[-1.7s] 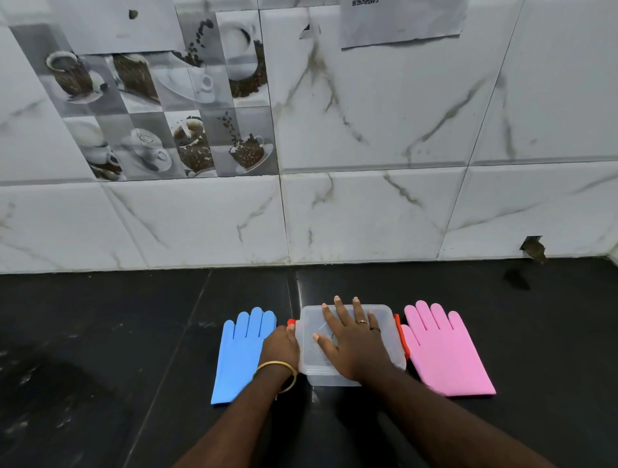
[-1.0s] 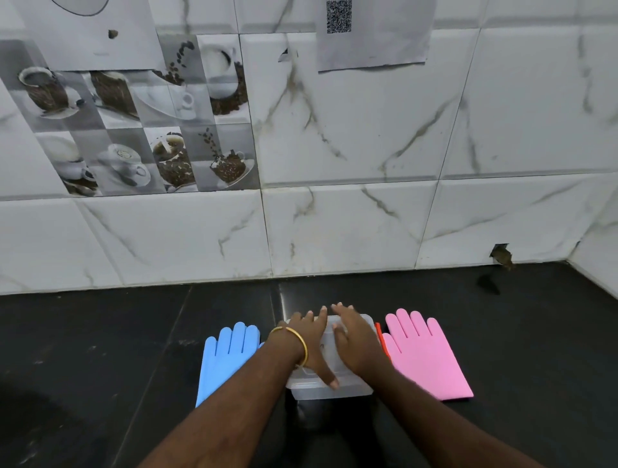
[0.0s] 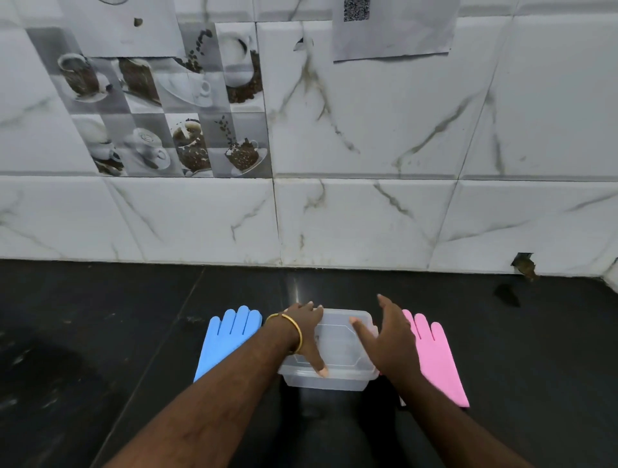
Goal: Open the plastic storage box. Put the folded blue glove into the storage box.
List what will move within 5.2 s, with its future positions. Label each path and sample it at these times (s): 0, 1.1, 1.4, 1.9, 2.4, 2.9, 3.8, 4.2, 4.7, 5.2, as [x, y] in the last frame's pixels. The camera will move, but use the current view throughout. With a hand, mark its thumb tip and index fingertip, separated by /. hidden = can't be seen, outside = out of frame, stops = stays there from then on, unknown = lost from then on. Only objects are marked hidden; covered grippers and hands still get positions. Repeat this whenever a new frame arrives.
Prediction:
clear plastic lid: [329, 344] [315, 338] [314, 341] [309, 336] [338, 267] [321, 252] [323, 299] [320, 300] [312, 302] [312, 302]
left hand: [323, 372]/[321, 306] [278, 351]/[282, 351] [280, 350]/[282, 351] [274, 352]/[275, 356] [268, 310]/[263, 328] [281, 268]/[285, 268] [295, 291]/[281, 307] [284, 295]/[273, 311] [227, 398]/[234, 369] [226, 390]/[246, 375]
right hand: [354, 319]/[379, 297] [283, 379]/[275, 321] [288, 379]/[278, 321] [284, 372]/[276, 312] [324, 270]/[334, 200] [355, 257]/[365, 239] [371, 312]/[365, 313] [367, 307]/[369, 311] [311, 290]/[319, 276] [264, 310]/[267, 304]

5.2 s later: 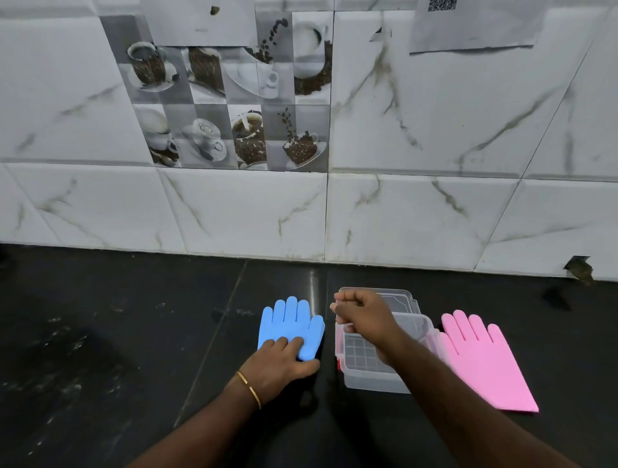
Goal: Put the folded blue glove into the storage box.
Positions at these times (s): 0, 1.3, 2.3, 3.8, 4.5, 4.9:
folded blue rubber glove: [291, 332] [372, 264] [445, 285] [390, 333] [385, 332] [387, 344]
left hand: [289, 382]/[310, 369] [335, 294]/[348, 284] [435, 285]/[424, 268] [351, 305]/[390, 314] [373, 307]/[399, 319] [383, 328]/[393, 338]
right hand: [334, 304]/[335, 298] [385, 261]/[368, 246] [503, 293]/[435, 309] [401, 335]/[402, 318] [400, 345]/[399, 334] [397, 346]/[392, 335]

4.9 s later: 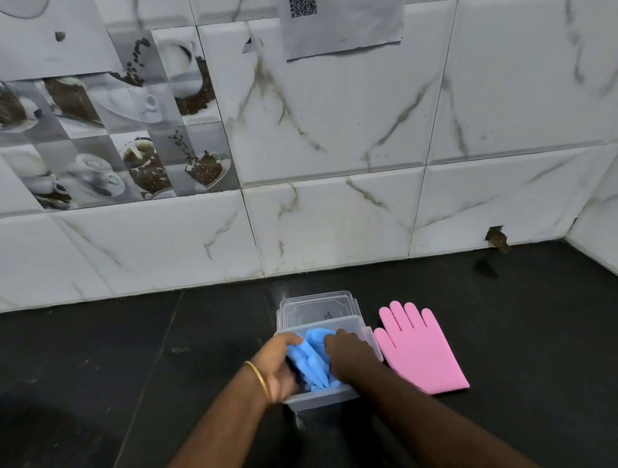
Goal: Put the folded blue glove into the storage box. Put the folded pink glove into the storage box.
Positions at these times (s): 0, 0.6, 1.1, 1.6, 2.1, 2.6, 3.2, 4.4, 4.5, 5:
folded blue rubber glove: [314, 359] [322, 372] [316, 370] [315, 370] [313, 372] [307, 366] [315, 378] stops
folded pink rubber glove: [421, 350] [421, 350] [421, 350] [421, 350] [421, 350] [421, 350] [416, 360] [428, 318] [435, 321] [407, 276]
left hand: [309, 343]/[322, 351] [305, 371]/[314, 351] [308, 380]/[314, 349] [303, 375]/[309, 349] [306, 369]/[315, 350] [305, 372]/[306, 349] [402, 373]/[386, 351] [420, 312]/[418, 304] [432, 313]/[427, 309] [444, 324]/[432, 318]
right hand: [333, 355]/[330, 344] [355, 371]/[327, 345] [328, 363]/[322, 350] [323, 366]/[315, 345] [329, 368]/[319, 350] [318, 364]/[317, 355] [382, 307]/[367, 297] [438, 310]/[428, 325] [438, 299]/[420, 317] [421, 283]/[408, 276]

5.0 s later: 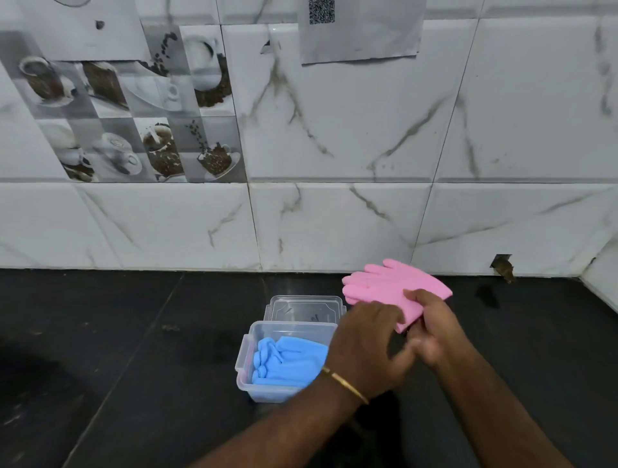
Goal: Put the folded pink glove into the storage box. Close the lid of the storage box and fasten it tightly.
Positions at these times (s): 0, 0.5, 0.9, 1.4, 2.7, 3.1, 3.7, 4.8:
folded pink rubber glove: [396, 290] [299, 282] [296, 319] [294, 338] [286, 356] [294, 360] [293, 363] [287, 358]
left hand: [412, 339]/[402, 331] [252, 264]/[298, 270] [233, 277]/[286, 288] [243, 298]/[296, 315] [266, 337]/[272, 336] [271, 378]/[290, 349] [278, 377]/[296, 360] [269, 286]/[266, 310]
right hand: [402, 297]/[392, 289] [325, 294]/[316, 280] [327, 318]/[328, 304] [313, 339]/[329, 320] [314, 353]/[299, 344] [311, 355]/[298, 348] [301, 358]/[297, 355] [330, 304]/[337, 313]

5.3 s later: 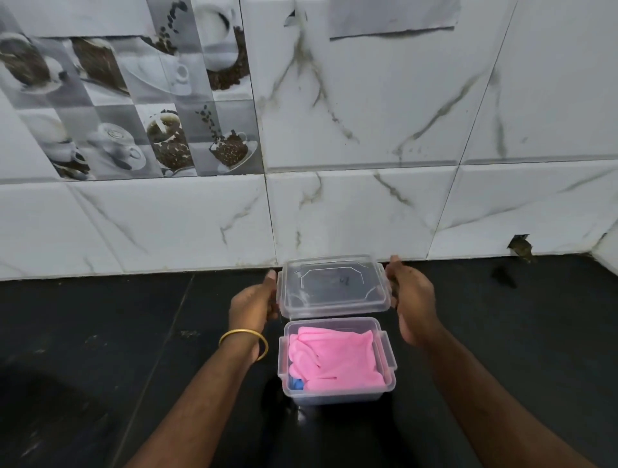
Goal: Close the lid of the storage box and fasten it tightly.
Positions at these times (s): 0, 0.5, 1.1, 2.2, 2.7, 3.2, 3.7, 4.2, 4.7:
clear plastic lid: [333, 287] [339, 355] [337, 363] [334, 358] [337, 357] [336, 358] [338, 357] stops
left hand: [273, 275]/[281, 295] [288, 358]/[282, 354] [288, 367]/[279, 362] [338, 380]/[310, 318] [295, 350]/[287, 341] [296, 357]/[289, 357] [289, 345]/[279, 356] [311, 350]/[296, 302] [347, 387]/[342, 308]
right hand: [393, 259]/[384, 272] [384, 345]/[394, 335] [378, 354]/[386, 342] [332, 345]/[336, 313] [310, 345]/[323, 309] [300, 350]/[308, 314] [301, 348]/[308, 313] [314, 339]/[318, 306] [386, 335]/[373, 365]

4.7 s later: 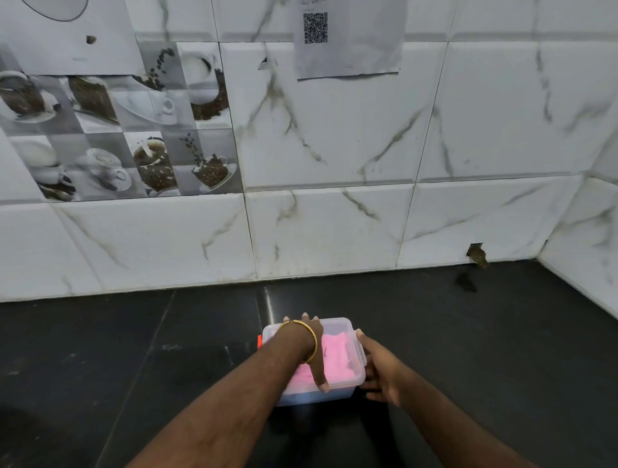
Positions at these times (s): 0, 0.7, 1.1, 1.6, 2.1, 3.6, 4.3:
clear plastic storage box with red latches: [313, 365] [311, 363] [311, 363] [312, 363] [306, 349] [299, 282] [297, 283]
clear plastic lid: [313, 354] [311, 354] [311, 355] [312, 354] [305, 340] [298, 273] [296, 274]
folded blue rubber glove: [311, 397] [311, 397] [311, 397] [312, 396] [307, 378] [297, 295] [296, 297]
folded pink rubber glove: [323, 358] [323, 358] [323, 358] [309, 358] [303, 338] [295, 257] [293, 263]
left hand: [320, 382]/[315, 312] [318, 372]/[315, 315] [321, 382]/[315, 315] [281, 392]/[268, 362] [275, 377]/[261, 353] [274, 296]/[263, 276] [283, 305]/[260, 270]
right hand: [356, 334]/[345, 364] [349, 337]/[356, 352] [349, 337]/[354, 351] [342, 380]/[347, 347] [334, 364]/[345, 339] [317, 288]/[330, 284] [313, 300]/[328, 269]

